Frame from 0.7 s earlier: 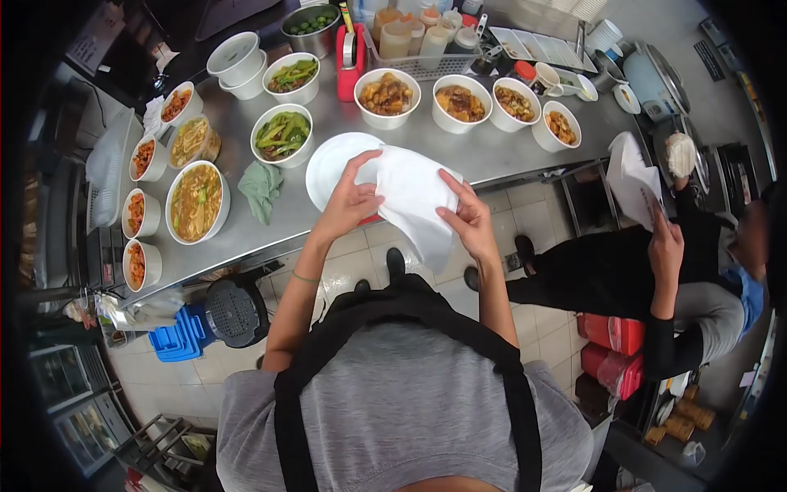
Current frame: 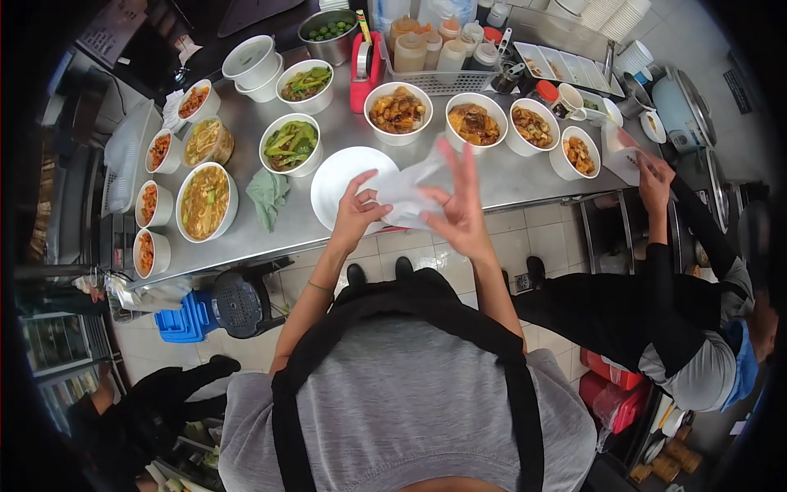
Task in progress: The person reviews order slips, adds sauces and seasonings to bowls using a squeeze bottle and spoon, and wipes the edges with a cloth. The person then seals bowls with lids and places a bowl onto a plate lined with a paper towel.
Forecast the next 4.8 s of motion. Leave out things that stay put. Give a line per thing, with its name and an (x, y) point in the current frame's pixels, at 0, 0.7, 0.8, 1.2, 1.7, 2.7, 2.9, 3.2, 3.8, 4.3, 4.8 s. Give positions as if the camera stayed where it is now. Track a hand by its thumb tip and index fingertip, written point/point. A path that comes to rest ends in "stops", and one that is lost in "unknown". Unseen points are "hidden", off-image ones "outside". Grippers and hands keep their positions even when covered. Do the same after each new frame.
white paper towel: (412, 193) (387, 219) (392, 213) (393, 218) (381, 205) (380, 223) (389, 166) (356, 189) (353, 179) stops
left hand: (386, 208)/(378, 177) (354, 180)/(361, 173) (362, 185)/(366, 179) (349, 184)/(343, 165) (349, 197)/(363, 179) (352, 217)/(366, 208) (362, 169)/(362, 161) (319, 188)/(328, 181) (355, 196)/(346, 167) (203, 245)/(172, 240) (213, 244)/(186, 225)
right hand: (426, 222)/(458, 149) (441, 257)/(432, 221) (434, 210)/(435, 189) (395, 198)/(400, 194) (424, 198)/(435, 185) (405, 216)/(408, 207) (418, 192)/(422, 184) (365, 220)/(363, 212) (349, 191)/(352, 163) (238, 205)/(230, 160) (232, 216)/(218, 156)

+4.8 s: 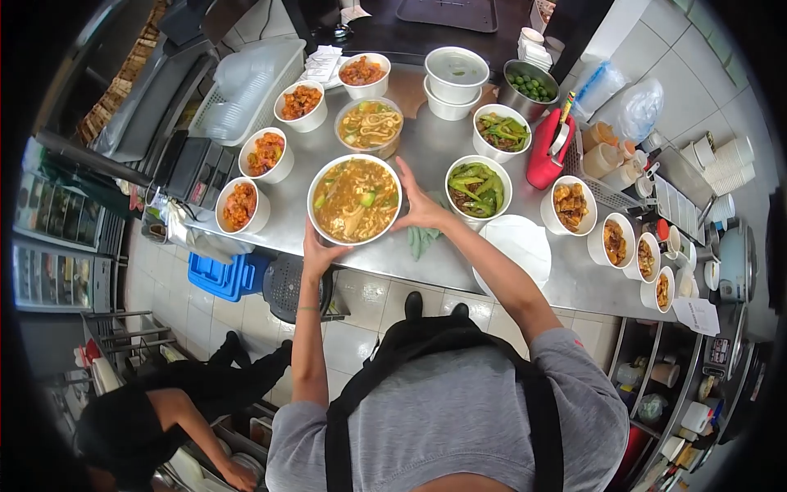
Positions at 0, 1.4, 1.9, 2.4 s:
large white bowl of soup: (355, 199) (530, 258) stops
green cloth: (424, 231) (424, 231) (508, 348) (568, 265)
left hand: (352, 248)/(322, 209) (460, 256)/(470, 234) (512, 337)/(515, 332) (510, 294)/(503, 292)
right hand: (391, 231)/(401, 159) (567, 297)/(595, 254) (561, 349)/(560, 329) (574, 275)/(580, 266)

